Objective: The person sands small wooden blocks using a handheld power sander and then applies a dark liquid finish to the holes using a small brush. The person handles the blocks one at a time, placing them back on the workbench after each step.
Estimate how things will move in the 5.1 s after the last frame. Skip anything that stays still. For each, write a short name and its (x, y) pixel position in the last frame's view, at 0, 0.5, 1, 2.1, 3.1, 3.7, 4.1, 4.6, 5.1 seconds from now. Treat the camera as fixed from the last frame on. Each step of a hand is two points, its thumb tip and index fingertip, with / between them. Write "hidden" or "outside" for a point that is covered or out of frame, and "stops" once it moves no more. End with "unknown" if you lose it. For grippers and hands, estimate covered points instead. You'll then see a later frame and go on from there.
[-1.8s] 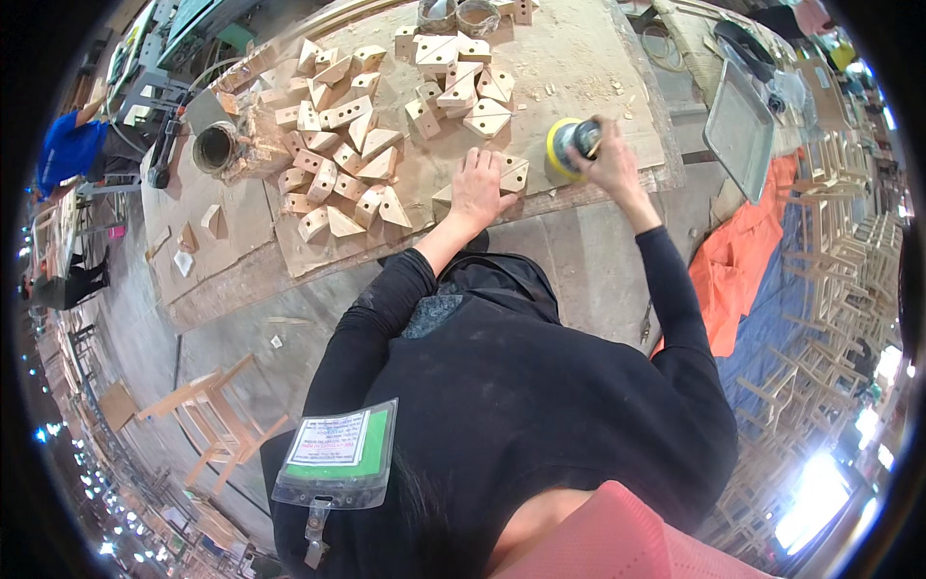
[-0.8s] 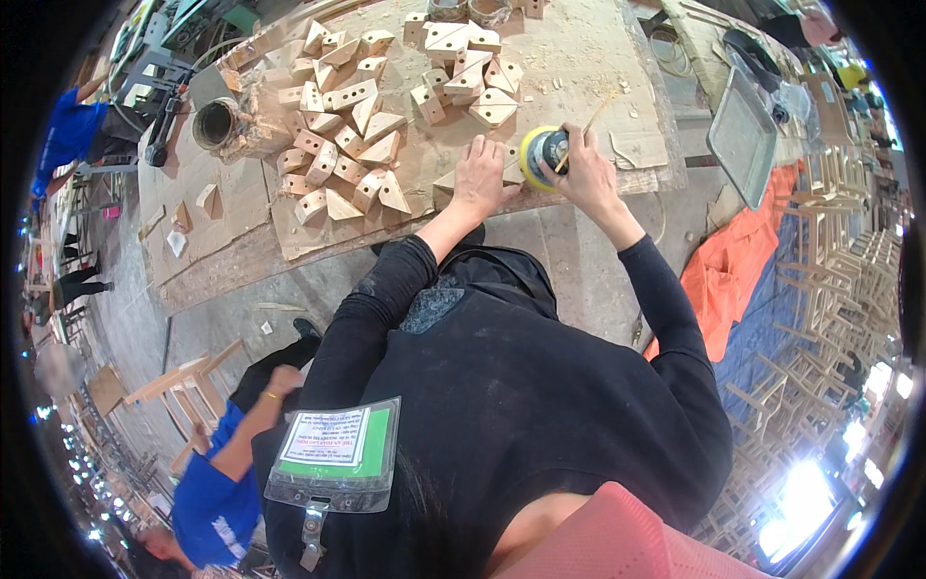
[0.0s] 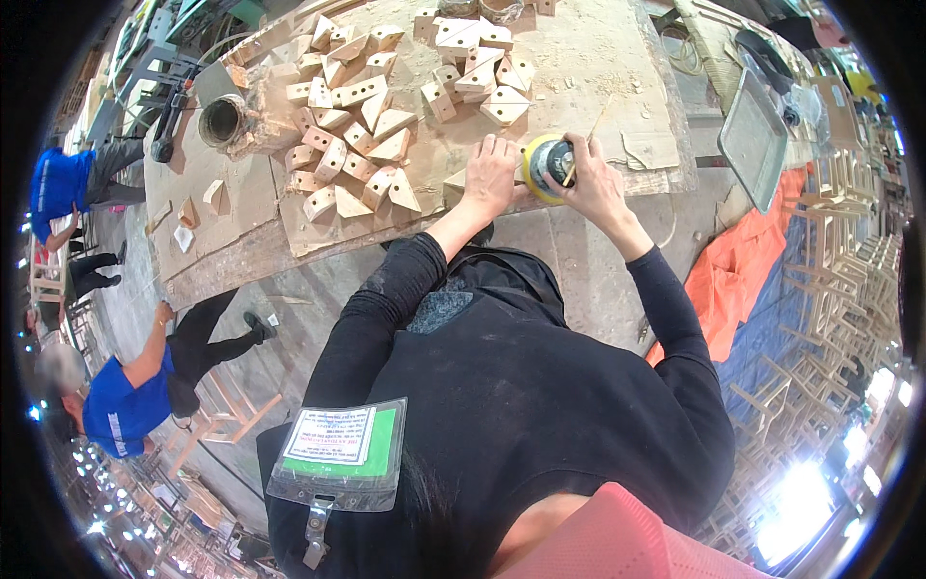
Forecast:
power sander with yellow pad: (550, 165) (597, 145) (589, 143) (590, 147) (590, 147) (589, 148) (590, 146) (590, 147) (560, 172)
thin wooden applicator brush: (587, 139) hidden hidden hidden (538, 150) (637, 128) (634, 128) (636, 127) (615, 133)
pair of drilled triangular wooden blocks: (515, 164) (524, 133) (513, 86) stops
pair of drilled triangular wooden blocks: hidden hidden hidden (468, 178) (489, 156) (481, 172) (480, 171) (503, 172) (505, 170)
left hand: (528, 185)/(515, 148) (537, 160)/(517, 119) (524, 112)/(499, 72) (474, 199)/(460, 168) (479, 176)/(472, 140) (477, 190)/(481, 147) (463, 171)/(495, 152) (511, 190)/(500, 145) (507, 195)/(505, 146)
right hand: (549, 176)/(569, 138) (592, 148)/(621, 124) (581, 147)/(617, 125) (569, 7)/(586, 2) (494, 166)/(507, 137) (587, 152)/(615, 120) (580, 154)/(614, 118) (582, 154)/(607, 122) (562, 175)/(580, 145)

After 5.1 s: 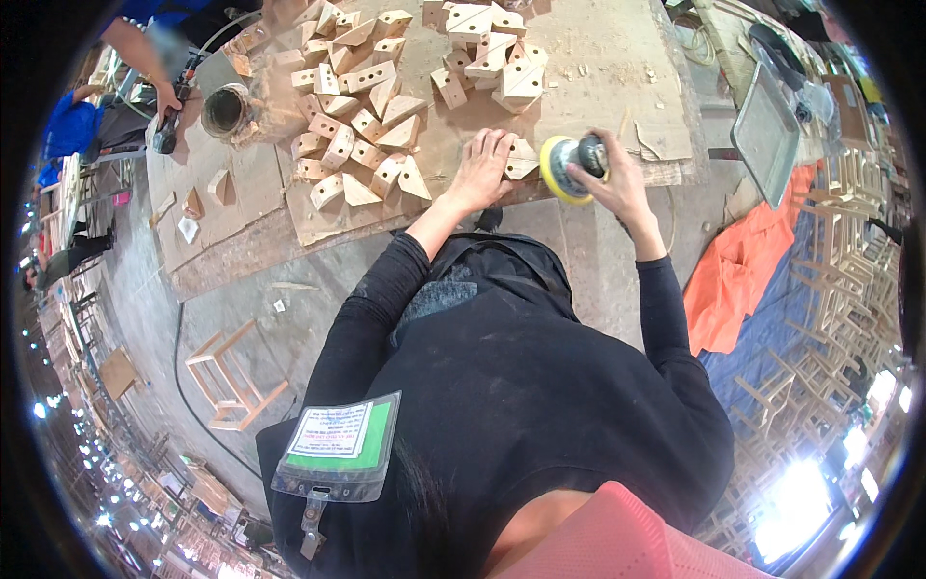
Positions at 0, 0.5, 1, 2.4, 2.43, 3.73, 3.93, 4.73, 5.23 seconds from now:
power sander with yellow pad: (573, 164) (560, 163) (550, 155) (595, 128) stops
thin wooden applicator brush: (629, 125) (606, 131) (600, 124) (580, 165) (580, 165) (576, 165) (573, 162) (559, 168) (549, 155)
pair of drilled triangular wooden blocks: (517, 159) (512, 158) (509, 156) (520, 146) (519, 145) (516, 143) (511, 146) (503, 156) (492, 156)
left hand: (518, 184)/(517, 136) (518, 181)/(512, 132) (517, 178)/(510, 130) (494, 141)/(498, 124) (489, 140)/(497, 125) (504, 153)/(496, 123) (494, 147)/(492, 128) (501, 162)/(487, 135) (492, 162)/(485, 140)
right hand: (575, 167)/(594, 136) (560, 166)/(578, 134) (549, 155)/(572, 122) (554, 156)/(553, 127) (555, 154)/(552, 126) (553, 149)/(549, 125) (541, 156)/(544, 128) (518, 172)/(528, 137) (502, 183)/(515, 137)

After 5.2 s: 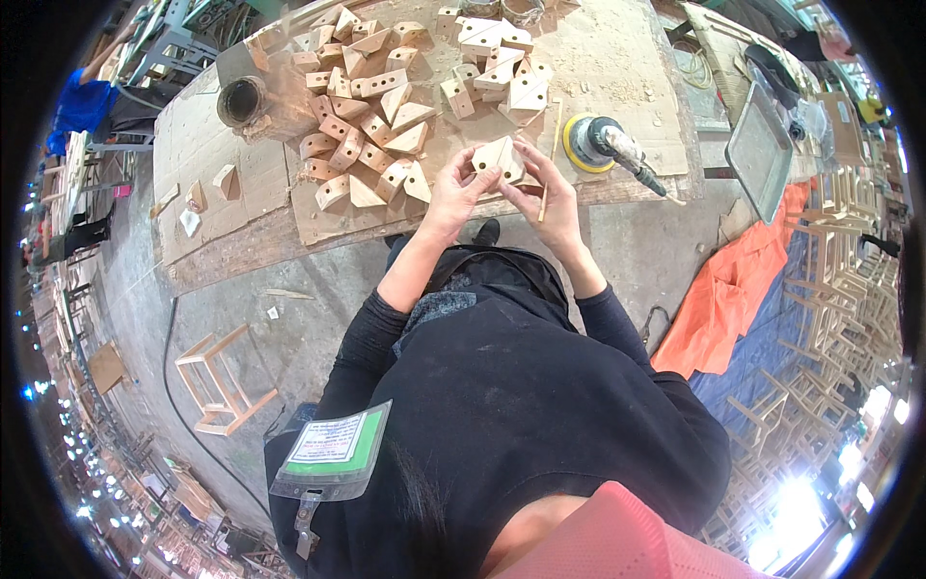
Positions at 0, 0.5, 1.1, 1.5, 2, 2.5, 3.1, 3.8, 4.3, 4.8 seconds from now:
thin wooden applicator brush: (551, 162) (512, 146) (606, 44) hidden hidden hidden hidden hidden hidden hidden
pair of drilled triangular wooden blocks: (498, 161) (497, 188) (566, 66) (544, 57) (543, 59) stops
left hand: (496, 169)/(490, 148) (495, 188)/(503, 171) (480, 153)/(486, 144) (456, 157)/(465, 148) (458, 157)/(466, 149) (464, 157)/(471, 149) (462, 163)/(468, 154) (438, 179)/(442, 171) (429, 187)/(432, 180) (430, 191)/(433, 185)
right hand: (505, 188)/(519, 144) (507, 219)/(489, 163) (557, 88)/(575, 44) (544, 78)/(545, 37) (543, 64)/(545, 43) (547, 66)/(545, 47) (562, 51)/(563, 45) (568, 14)/(576, 8) (545, 7)/outside (572, 4)/outside

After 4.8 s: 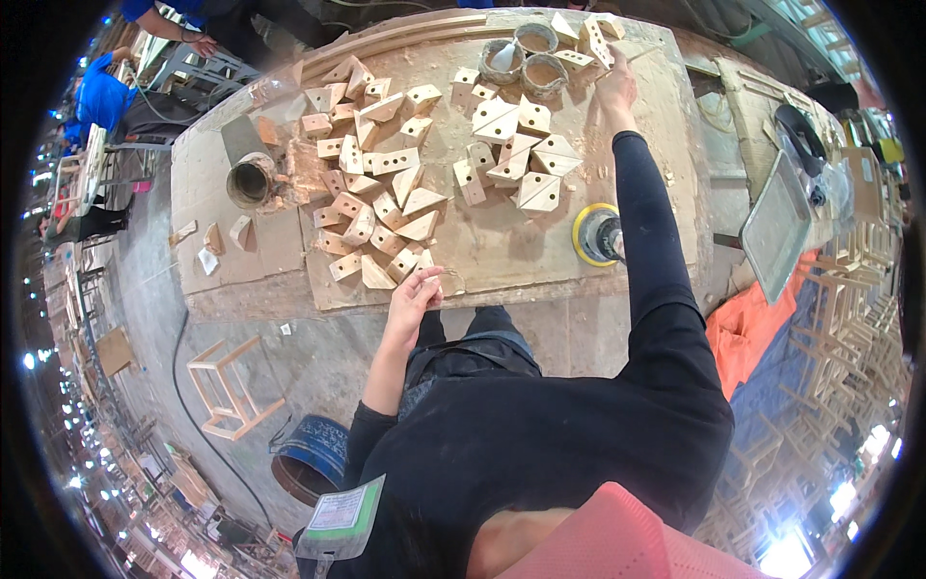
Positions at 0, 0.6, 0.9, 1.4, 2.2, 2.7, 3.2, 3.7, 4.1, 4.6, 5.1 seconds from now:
thin wooden applicator brush: hidden hidden hidden hidden hidden (409, 157) (455, 176) (460, 225) (495, 257) hidden hidden
drilled triangular wooden block: hidden (627, 65) (617, 80) (582, 103) (591, 100) stops
drilled triangular wooden block: (422, 200) (422, 200) (422, 200) (422, 200) (422, 200) (420, 194) (411, 194) (419, 251) (435, 269) (570, 95) (549, 107)
left hand: (437, 279)/(442, 269) (437, 286)/(440, 275) (446, 287)/(451, 276) (450, 292)/(455, 280) (442, 290)/(448, 278) (393, 282)/(399, 270) (394, 283)/(401, 270) (381, 277)/(397, 249) (431, 282)/(428, 248) (415, 278)/(420, 256) (393, 283)/(398, 266)
right hand: (602, 66)/(608, 43) (611, 61)/(628, 56) (625, 75)/(632, 80) (594, 102)/(600, 114) (477, 176)/(459, 161) (439, 197)/(419, 190) (415, 209)/(423, 177) (423, 262)/(429, 227) (450, 293)/(453, 253) (571, 93)/(585, 90) (552, 99)/(565, 97)

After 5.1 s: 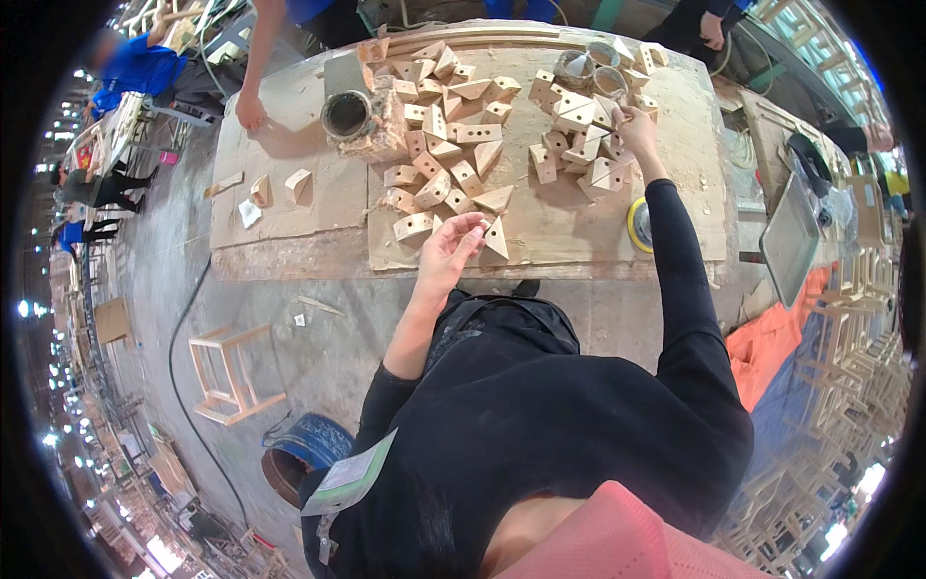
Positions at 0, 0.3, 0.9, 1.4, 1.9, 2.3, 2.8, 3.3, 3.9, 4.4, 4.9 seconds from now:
bunch of drilled triangular wooden blocks: hidden hidden (567, 117) (425, 204) (357, 192) (354, 194) (348, 196) (351, 197) (351, 209) (350, 213) (338, 216)
left hand: (478, 231)/(481, 219) (489, 231)/(493, 218) (481, 244)/(482, 234) (429, 201)/(446, 188) (358, 208)/(368, 178) (342, 213)/(354, 181) (325, 214)/(337, 186) (335, 215)/(346, 188) (338, 237)/(350, 207) (344, 243)/(356, 209) (337, 247)/(345, 199)
right hand: (612, 106)/(620, 107) (589, 112)/(593, 87) (573, 121)/(561, 87) (437, 229)/(400, 183) (347, 233)/(357, 150) (353, 223)/(375, 173) (362, 207)/(378, 169) (360, 210)/(374, 171) (364, 207)/(363, 175) (353, 214)/(357, 181) (338, 171)/(344, 140)

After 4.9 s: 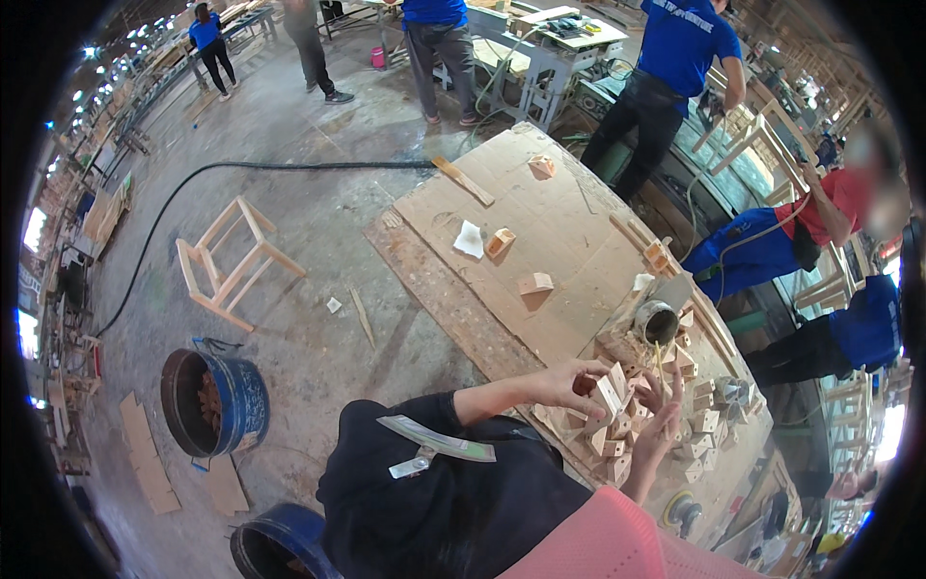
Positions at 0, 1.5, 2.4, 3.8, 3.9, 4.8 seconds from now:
thin wooden applicator brush: (660, 379) (678, 358) (663, 374) (649, 383) (649, 383) (647, 370)
bunch of drilled triangular wooden blocks: (611, 394) (585, 314) (657, 290) (666, 305) (666, 305) (657, 288)
left hand: (597, 417)/(617, 383) (586, 325)/(587, 298) (659, 278)/(662, 278) (668, 307)/(673, 294) (668, 306)/(673, 294) (660, 276)/(668, 280)
right hand: (677, 400)/(675, 368) (677, 352)/(677, 354) (659, 366)/(660, 361) (646, 377)/(650, 369) (645, 378)/(649, 370) (652, 375)/(649, 366)

